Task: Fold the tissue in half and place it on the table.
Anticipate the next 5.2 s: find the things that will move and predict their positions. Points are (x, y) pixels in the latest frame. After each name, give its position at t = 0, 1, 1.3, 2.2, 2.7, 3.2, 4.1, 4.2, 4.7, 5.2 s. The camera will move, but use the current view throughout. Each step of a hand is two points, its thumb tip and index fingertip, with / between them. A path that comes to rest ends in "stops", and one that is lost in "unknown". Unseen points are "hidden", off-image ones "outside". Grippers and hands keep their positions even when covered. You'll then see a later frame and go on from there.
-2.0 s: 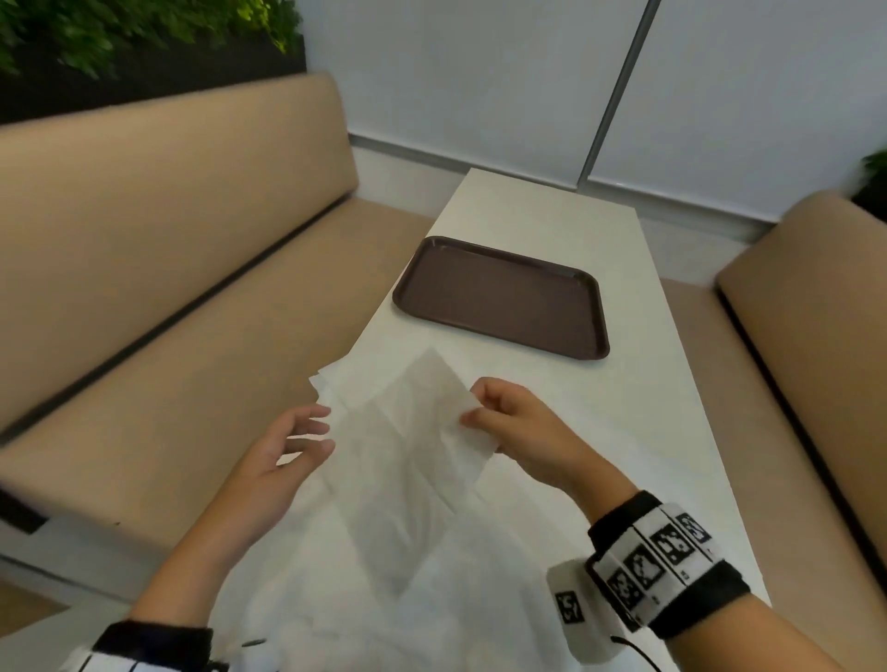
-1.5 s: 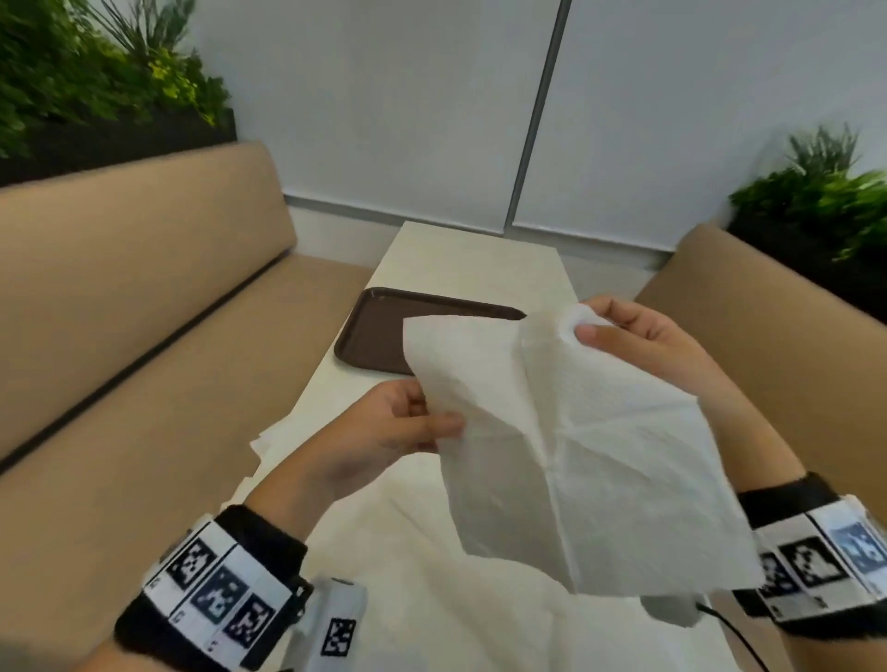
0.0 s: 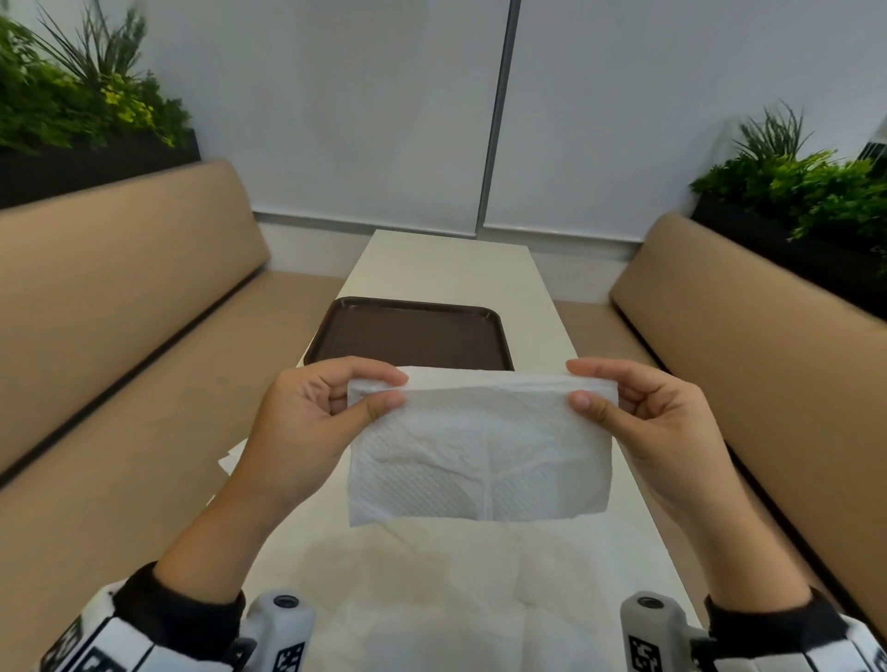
white paper tissue: (481, 448) (535, 455) (551, 391) (551, 405) (551, 405) (551, 405) (551, 405) (551, 405) (551, 405) hidden
white paper tissue: hidden hidden hidden hidden hidden (483, 501) (492, 430) (484, 437) (506, 455) (549, 392)
left hand: (397, 400)/(406, 381) (484, 442)/(504, 432) (508, 389)/(516, 382) (517, 405)/(520, 395) (386, 476)/(394, 470) (417, 448)/(385, 363) (423, 381)/(425, 373) (401, 367)/(406, 382) (437, 422)/(457, 417) (508, 391)/(509, 377)
right hand: (580, 403)/(569, 373) (589, 459)/(584, 437) (601, 397)/(592, 381) (574, 437)/(563, 414) (481, 568)/(496, 511) (499, 429)/(486, 430) (600, 417)/(572, 414) (595, 416)/(569, 415) (581, 449)/(586, 443) (597, 395)/(589, 381)

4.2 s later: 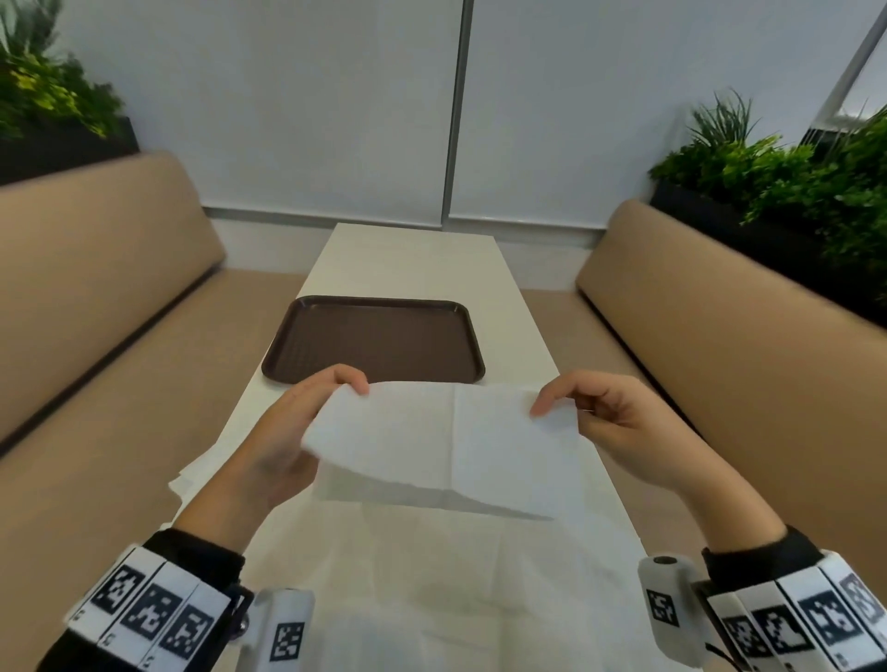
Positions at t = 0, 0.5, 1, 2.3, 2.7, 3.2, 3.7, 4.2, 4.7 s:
white paper tissue: (450, 446) (478, 456) (521, 382) (525, 399) stops
white paper tissue: hidden hidden hidden hidden hidden (481, 524) (494, 485) (467, 473) (452, 450)
left hand: (357, 377)/(363, 393) (403, 430)/(423, 424) (477, 388)/(479, 373) (462, 386)/(467, 387) (381, 460)/(397, 461) (367, 474)/(387, 513) (452, 444)/(485, 446) (447, 456)/(474, 419) (382, 432)/(402, 400)
right hand: (564, 416)/(537, 419) (552, 448)/(556, 442) (567, 387)/(558, 373) (534, 475)/(529, 454) (500, 595)/(490, 517) (523, 520)/(513, 520) (528, 578)/(525, 473) (526, 467)/(475, 442) (553, 468)/(533, 398)

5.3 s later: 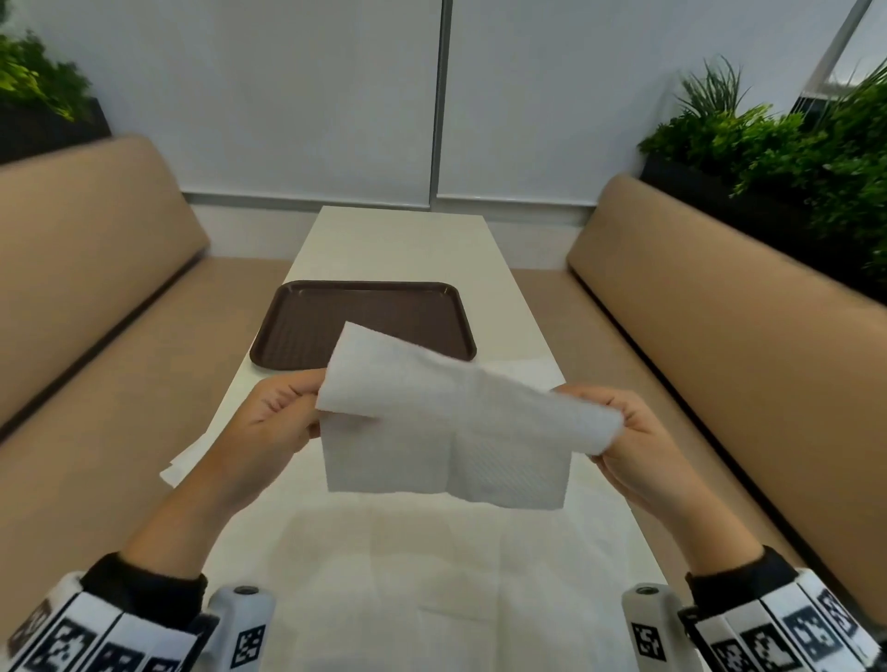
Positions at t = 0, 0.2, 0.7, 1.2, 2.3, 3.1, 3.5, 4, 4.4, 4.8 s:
white paper tissue: (455, 427) (453, 455) (509, 377) stops
white paper tissue: hidden hidden hidden hidden hidden hidden hidden (471, 442) (564, 471) (494, 445)
left hand: (334, 396)/(379, 394) (367, 373)/(379, 409) (461, 382)/(467, 368) (464, 375)/(473, 370) (476, 369)/(460, 360) (318, 507)/(330, 497) (302, 510)/(323, 504) (358, 448)/(441, 482) (492, 469)/(503, 441) (438, 429)/(446, 405)
right hand: (553, 417)/(533, 423) (547, 410)/(533, 428) (556, 385)/(550, 370) (551, 383)/(542, 372) (538, 381)/(546, 363) (459, 578)/(446, 524) (458, 572)/(446, 565) (523, 343)/(514, 337) (657, 353)/(627, 400) (592, 424)/(565, 405)

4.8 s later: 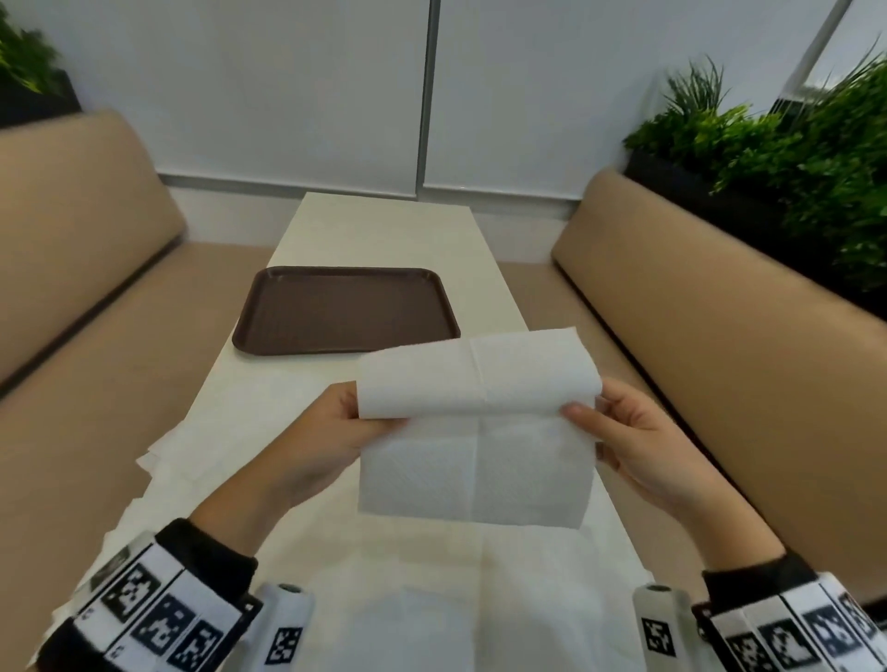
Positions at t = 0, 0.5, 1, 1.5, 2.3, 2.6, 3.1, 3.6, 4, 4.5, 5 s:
white paper tissue: (478, 427) (456, 459) (460, 369) (498, 339) (489, 368) (496, 361) stops
white paper tissue: hidden hidden hidden hidden hidden hidden (416, 441) (453, 383) (462, 373) (461, 396) (455, 403)
left hand: (423, 410)/(431, 387) (375, 398)/(397, 414) (454, 344)/(478, 342) (454, 338)/(463, 319) (462, 370)/(458, 357) (432, 361)/(437, 359) (324, 423)/(340, 416) (416, 395)/(424, 381) (392, 357)/(404, 342) (364, 343)/(376, 353) (435, 359)/(463, 371)
right hand: (574, 407)/(548, 389) (558, 434)/(541, 448) (519, 377)/(510, 350) (530, 342)/(541, 319) (529, 369)/(521, 364) (491, 399)/(489, 384) (452, 449)/(457, 434) (518, 317)/(501, 291) (547, 364)/(533, 339) (559, 363)/(554, 375) (536, 417)/(485, 409)

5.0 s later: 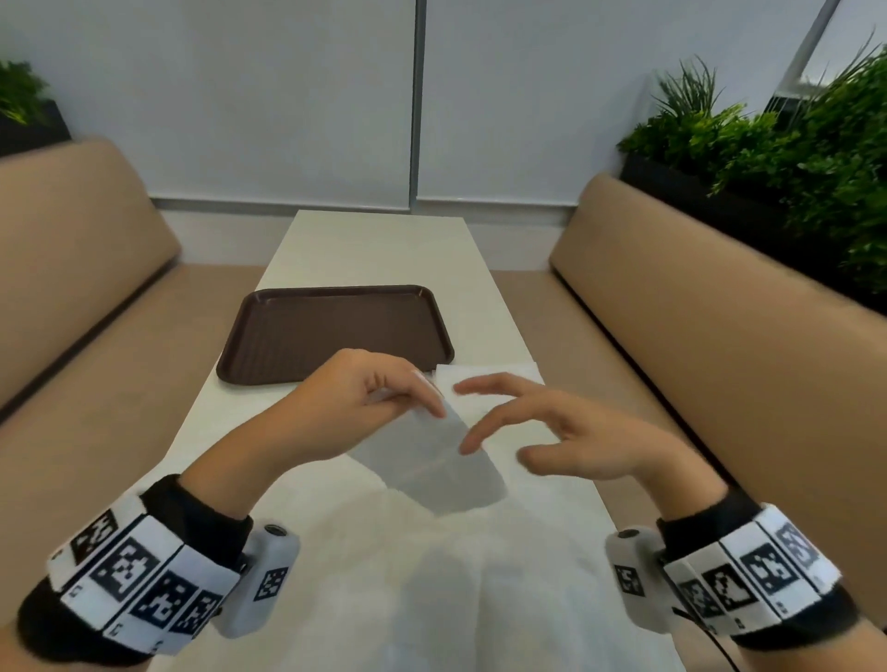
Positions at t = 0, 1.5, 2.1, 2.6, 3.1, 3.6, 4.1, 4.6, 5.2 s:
white paper tissue: (432, 454) (487, 385) stops
white paper tissue: hidden hidden hidden hidden (412, 450) (419, 414) (419, 378) (423, 440) (397, 462)
left hand: (414, 400)/(444, 413) (448, 383)/(440, 364) (396, 381)/(405, 378) (287, 467)/(304, 457) (264, 464)/(279, 454) (415, 430)/(413, 374) (366, 379)/(380, 346) (335, 403)/(348, 395) (385, 393)/(402, 407)
right hand: (525, 461)/(468, 456) (526, 376)/(523, 375) (438, 480)/(423, 430) (438, 467)/(440, 445) (434, 416)/(443, 424) (417, 354)/(418, 359) (504, 385)/(491, 362) (531, 385)/(528, 396) (500, 440)/(475, 431)

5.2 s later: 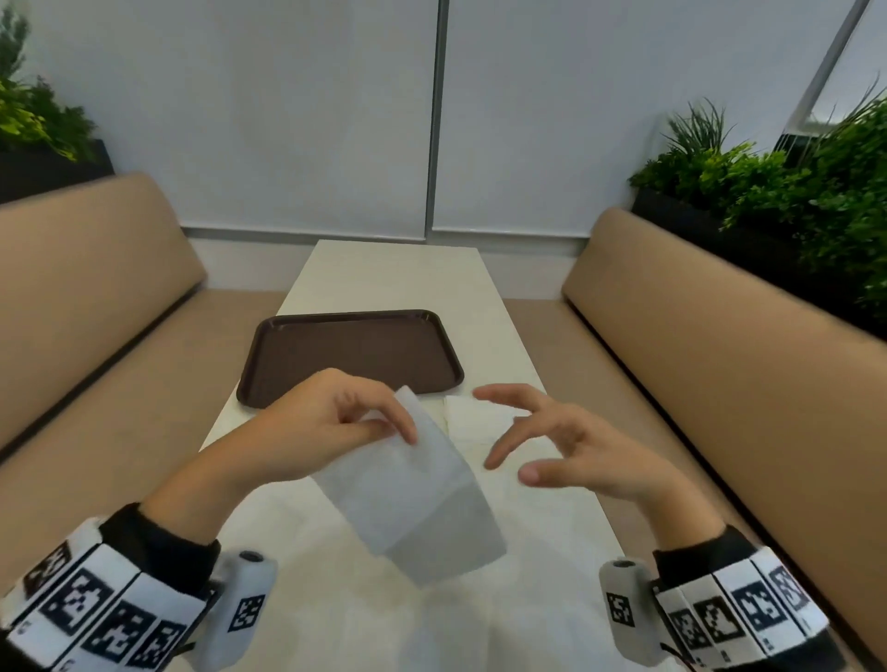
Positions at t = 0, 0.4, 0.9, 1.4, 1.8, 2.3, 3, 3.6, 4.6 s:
white paper tissue: (413, 492) (449, 431) (499, 403) (499, 420) (502, 417) (502, 417) hidden hidden hidden
white paper tissue: hidden hidden hidden hidden hidden hidden (499, 500) (474, 455) (500, 422)
left hand: (403, 424)/(418, 438) (419, 360)/(446, 358) (455, 409)/(454, 386) (453, 418)/(456, 399) (417, 427)/(432, 420) (229, 581)/(253, 550) (440, 478)/(453, 456) (366, 458)/(396, 417) (450, 412)/(460, 400)
right hand: (513, 474)/(488, 464) (502, 458)/(491, 458) (553, 401)/(541, 384) (547, 425)/(538, 414) (502, 504)/(500, 476) (493, 562)/(495, 536) (508, 406)/(507, 403) (554, 442)/(532, 426) (542, 412)/(540, 405)

